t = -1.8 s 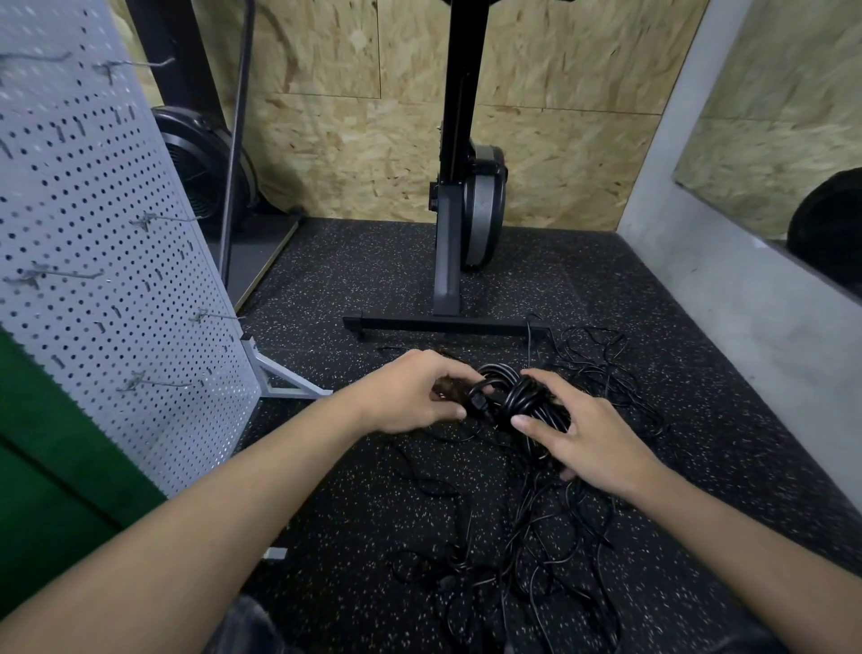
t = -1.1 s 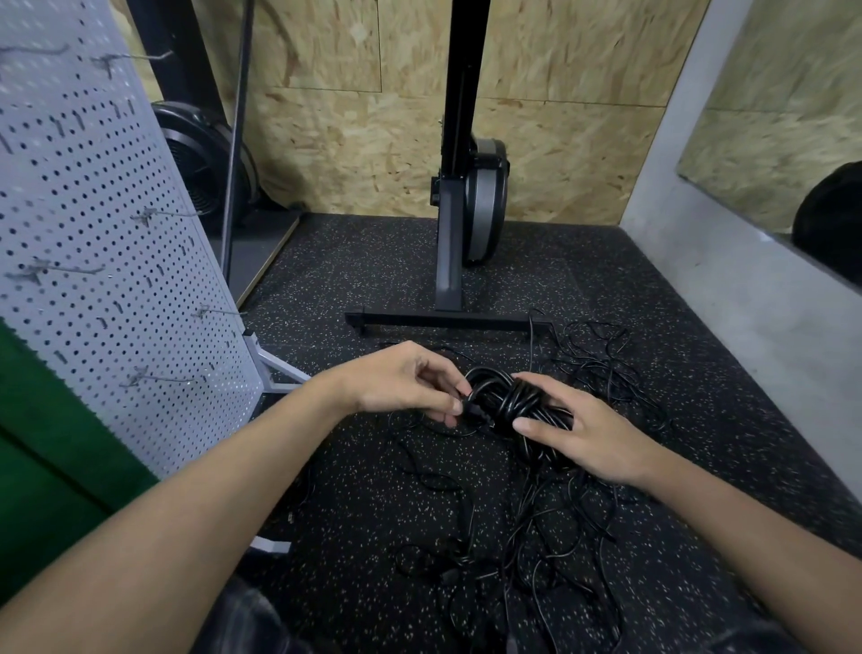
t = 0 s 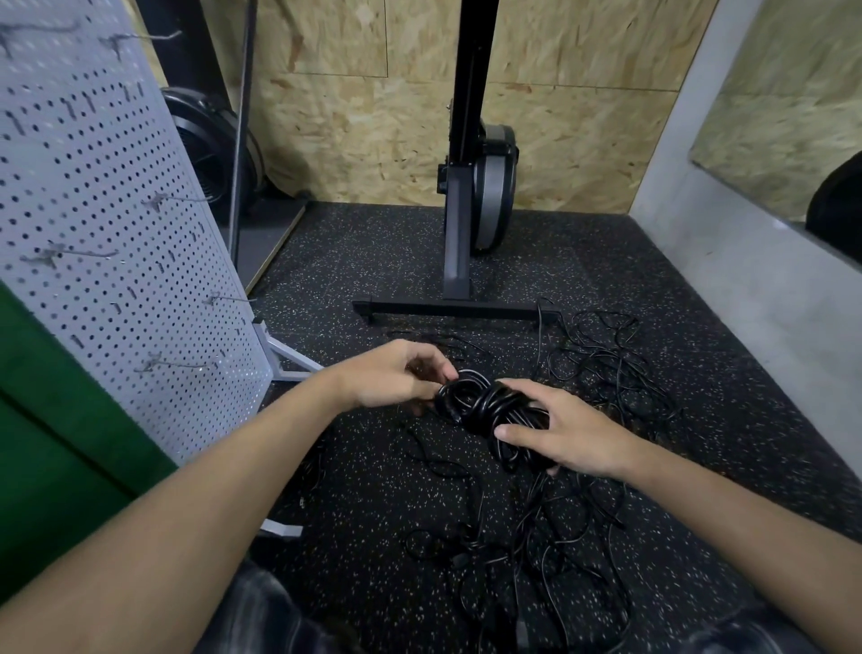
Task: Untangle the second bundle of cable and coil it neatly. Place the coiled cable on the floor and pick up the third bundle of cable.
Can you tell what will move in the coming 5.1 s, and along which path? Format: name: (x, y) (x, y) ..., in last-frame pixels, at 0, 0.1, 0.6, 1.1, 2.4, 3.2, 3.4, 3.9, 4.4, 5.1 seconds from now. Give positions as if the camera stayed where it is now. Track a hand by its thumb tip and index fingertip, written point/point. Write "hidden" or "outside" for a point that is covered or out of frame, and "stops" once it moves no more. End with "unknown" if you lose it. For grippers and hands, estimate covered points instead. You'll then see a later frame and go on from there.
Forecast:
bundled black cable: (493, 409) (484, 408) (404, 404) (353, 407) (311, 445) (311, 445) (311, 445) hidden hidden hidden
black power cable with plug: (448, 542) (448, 542) (448, 542) (448, 542) (444, 530) (476, 490) (478, 422) (500, 338) (507, 324) (513, 344)
left hand: (438, 388)/(450, 382) (433, 386)/(449, 365) (390, 372)/(391, 388) (325, 414)/(322, 427) (416, 512)/(423, 502) (470, 486)/(471, 488) (476, 424)/(479, 426) (503, 338)/(507, 342) (504, 297)/(515, 308) (516, 332)/(519, 307)
right hand: (495, 431)/(494, 374) (489, 427)/(487, 375) (414, 425)/(408, 385) (371, 390)/(381, 367) (483, 528)/(476, 500) (506, 520)/(498, 501) (506, 452)/(503, 429) (514, 351)/(519, 339) (539, 303)/(527, 313) (527, 302)/(516, 328)

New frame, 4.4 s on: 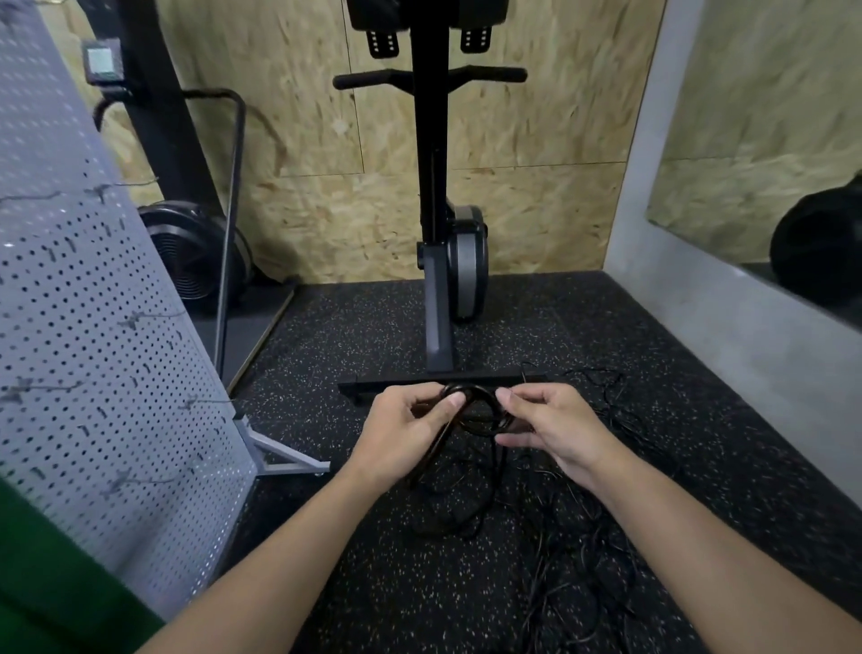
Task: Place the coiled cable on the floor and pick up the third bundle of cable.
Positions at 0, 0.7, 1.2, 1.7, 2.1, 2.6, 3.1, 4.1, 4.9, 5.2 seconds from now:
black power cable with plug: (474, 410) (480, 429) (465, 431) (464, 451) (471, 429) (473, 434) (478, 419) (441, 421) (480, 438) (455, 423)
left hand: (458, 393)/(471, 402) (471, 430)/(474, 401) (453, 403)/(434, 412) (439, 416)/(449, 423) (431, 401)/(439, 417) (440, 419)/(436, 413) (446, 445)/(439, 399) (407, 387)/(422, 383) (494, 490)/(485, 498) (462, 425)/(470, 426)
right hand: (496, 393)/(486, 404) (485, 393)/(477, 421) (477, 411)/(475, 422) (470, 417)/(470, 442) (505, 404)/(498, 431) (514, 403)/(507, 408) (507, 375)/(496, 358) (472, 472)/(471, 475) (470, 409)/(461, 400) (469, 420)/(471, 423)

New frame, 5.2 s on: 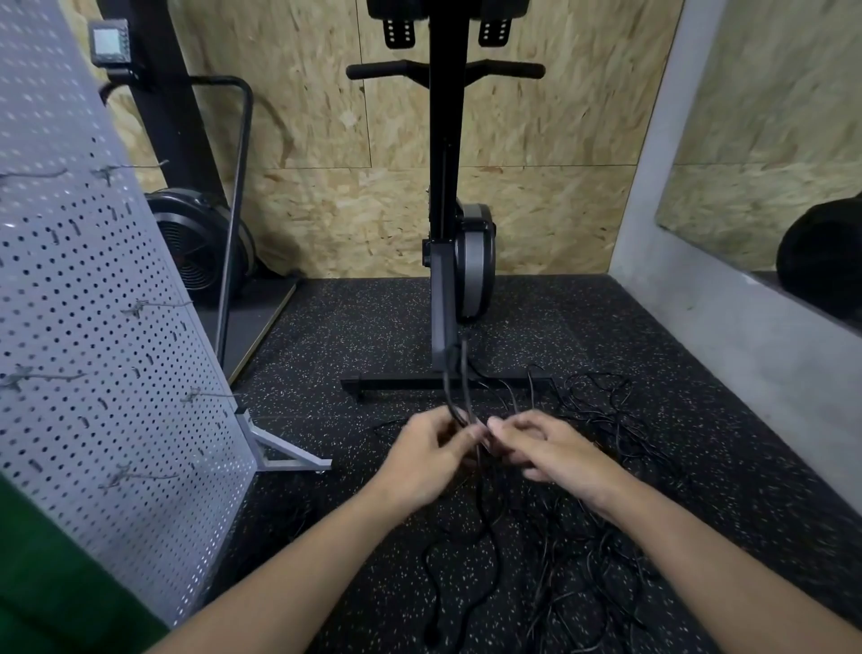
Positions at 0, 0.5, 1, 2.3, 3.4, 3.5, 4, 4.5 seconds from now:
black power cable with plug: (471, 425) (454, 419) (503, 459) (477, 456) (462, 411) (471, 403) (472, 388) (471, 444)
left hand: (480, 427)/(488, 429) (408, 378)/(420, 383) (509, 469)/(519, 485) (483, 444)/(483, 457) (448, 406)/(461, 406) (456, 394)/(465, 389) (458, 416)/(444, 347) (460, 437)/(459, 428)
right hand: (490, 423)/(488, 426) (475, 461)/(471, 470) (511, 400)/(497, 411) (525, 440)/(504, 439) (524, 400)/(499, 391) (503, 411)/(487, 392) (493, 439)/(507, 469) (482, 462)/(482, 479)

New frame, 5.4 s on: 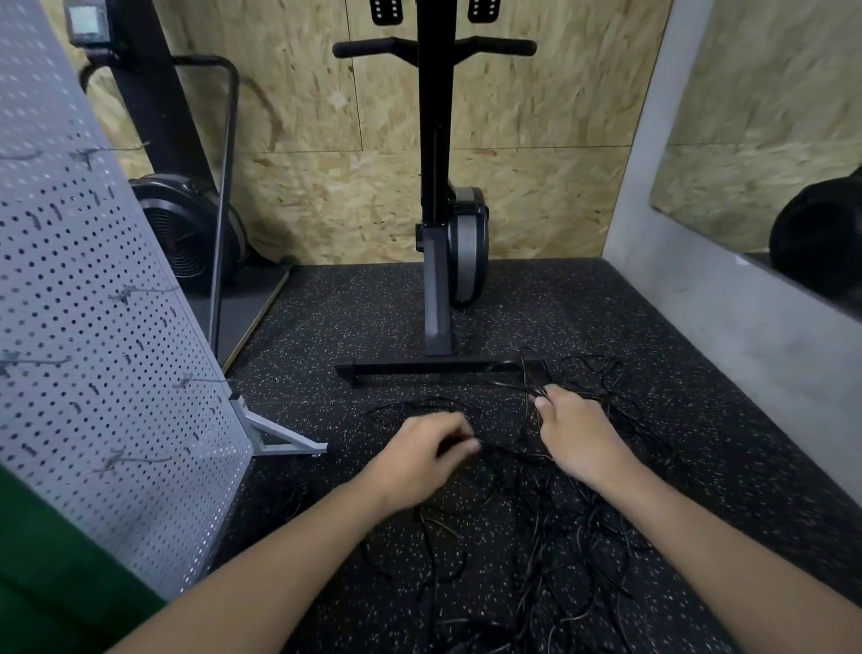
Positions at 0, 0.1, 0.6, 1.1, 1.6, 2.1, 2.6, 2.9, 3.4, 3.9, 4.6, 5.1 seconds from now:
black power cable with plug: (501, 438) (500, 426) (475, 438) (472, 381) (473, 398) (479, 409) (538, 374) (486, 418) (465, 445) (486, 384) (499, 397) (554, 372)
left hand: (477, 445)/(470, 448) (485, 433)/(478, 419) (469, 437)/(472, 421) (425, 411)/(442, 418) (452, 399)/(474, 392) (467, 408)/(469, 408) (478, 464)/(467, 491) (479, 418)/(467, 416) (467, 435)/(455, 406) (431, 409)/(441, 400) (463, 400)/(473, 396) (488, 452)/(481, 470)
right hand: (542, 395)/(538, 407) (523, 410)/(526, 420) (481, 455)/(488, 472) (503, 403)/(498, 424) (479, 419)/(474, 436) (482, 427)/(471, 441) (535, 372)/(529, 388) (492, 423)/(504, 449) (461, 462)/(479, 481) (498, 395)/(509, 427) (498, 405)/(496, 438) (543, 379)/(536, 399)

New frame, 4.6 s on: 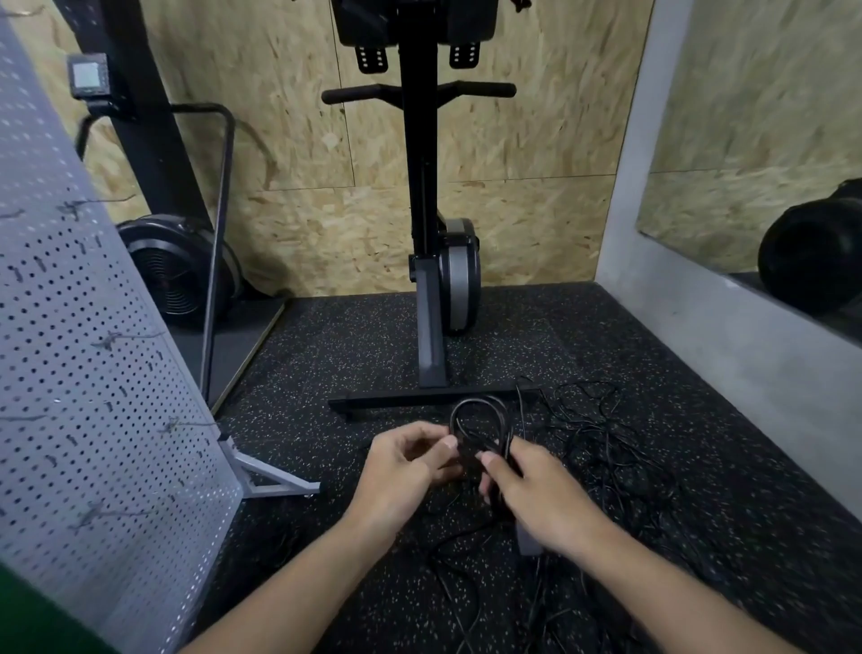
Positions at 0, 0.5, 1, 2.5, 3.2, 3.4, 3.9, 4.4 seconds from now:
black power cable with plug: (485, 438) (540, 410) (466, 481) (499, 427) (458, 509) (460, 510) (471, 472) (466, 455)
left hand: (449, 442)/(459, 438) (475, 497)/(469, 517) (463, 469)/(455, 459) (485, 557)/(494, 558) (467, 500)/(450, 461) (458, 477)/(454, 474) (419, 477)/(413, 478) (435, 448)/(431, 449)
right hand: (483, 447)/(483, 483) (529, 418)/(523, 439) (459, 500)/(458, 496) (482, 428)/(468, 446) (445, 510)/(461, 539) (456, 517)/(464, 542) (474, 473)/(462, 477) (464, 457)/(467, 474)

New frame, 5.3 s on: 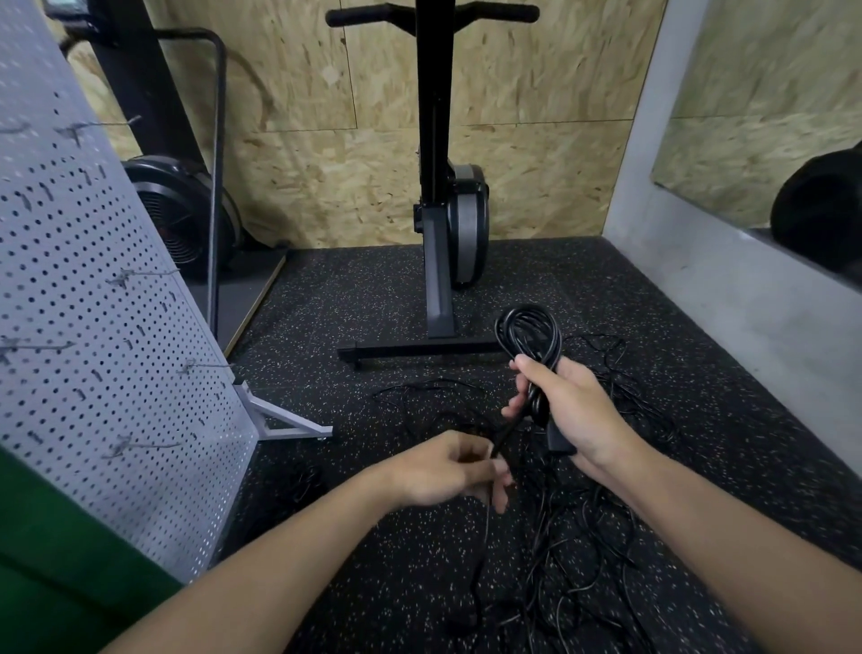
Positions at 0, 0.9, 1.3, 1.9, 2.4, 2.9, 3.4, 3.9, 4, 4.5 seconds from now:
black power cable with plug: (532, 361) (479, 451) (461, 477) (515, 371) (491, 424) (493, 389) (529, 373) (481, 442) (475, 434) (472, 415)
left hand: (503, 465)/(505, 481) (497, 436)/(474, 404) (466, 404)/(462, 409) (504, 431)/(515, 448) (486, 409)/(470, 405) (460, 387)/(468, 394) (526, 430)/(503, 441) (484, 390)/(483, 382) (481, 384)/(482, 382) (454, 367)/(475, 383)
right hand: (518, 358)/(513, 380) (478, 467)/(487, 477) (477, 502)/(459, 488) (507, 392)/(526, 363) (504, 450)/(495, 419) (526, 423)/(519, 399) (532, 388)/(546, 364) (501, 458)/(498, 432) (499, 453)/(496, 429) (492, 435)/(486, 383)

